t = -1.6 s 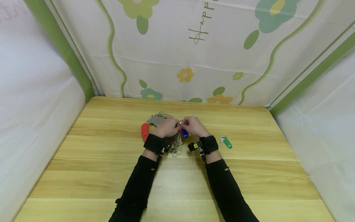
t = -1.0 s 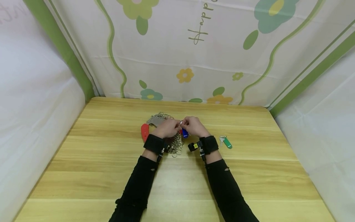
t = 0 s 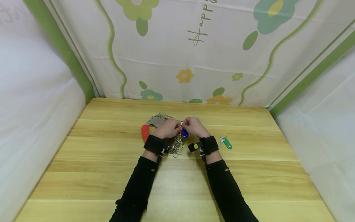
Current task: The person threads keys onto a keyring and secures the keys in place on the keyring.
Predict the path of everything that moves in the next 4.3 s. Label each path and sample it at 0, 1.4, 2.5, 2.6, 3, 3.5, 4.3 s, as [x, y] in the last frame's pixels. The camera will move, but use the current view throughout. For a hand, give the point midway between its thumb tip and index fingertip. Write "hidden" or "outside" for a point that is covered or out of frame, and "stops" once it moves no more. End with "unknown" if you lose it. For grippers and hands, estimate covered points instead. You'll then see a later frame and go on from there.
key with blue tag: [185, 133] hidden [189, 137] stops
left hand: [180, 130] [179, 131] [174, 135] [173, 137] [172, 142] [180, 142] [182, 142]
right hand: [182, 126] [186, 130] [186, 135] [189, 133] [211, 136] [229, 147] [227, 139]

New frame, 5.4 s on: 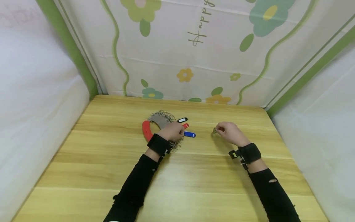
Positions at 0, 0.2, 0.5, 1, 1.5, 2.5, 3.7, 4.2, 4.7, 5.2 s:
key with green tag: [215, 131] [209, 133] [199, 129] [192, 125] [193, 127] [188, 135] stops
right hand: [216, 132] [210, 129] [200, 126] [191, 121] [187, 124] [181, 133] [179, 131] stops

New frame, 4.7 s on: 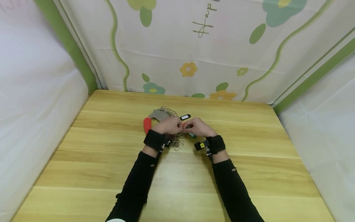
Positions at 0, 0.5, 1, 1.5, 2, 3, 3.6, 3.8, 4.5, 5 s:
key with green tag: [192, 134] [191, 134] [191, 134] [191, 133] [187, 134] stops

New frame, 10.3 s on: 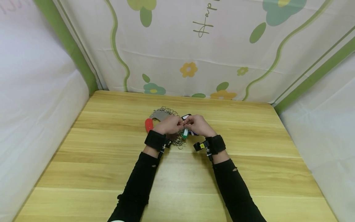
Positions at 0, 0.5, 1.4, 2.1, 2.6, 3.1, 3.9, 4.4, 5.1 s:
key with green tag: [185, 133] [185, 132] [185, 131] [185, 131] [184, 132] [184, 132] [185, 132] [191, 138] [195, 145]
right hand: [183, 126] [184, 125] [185, 126] [185, 126] [184, 126] [185, 126] [184, 126] [186, 131] [189, 141]

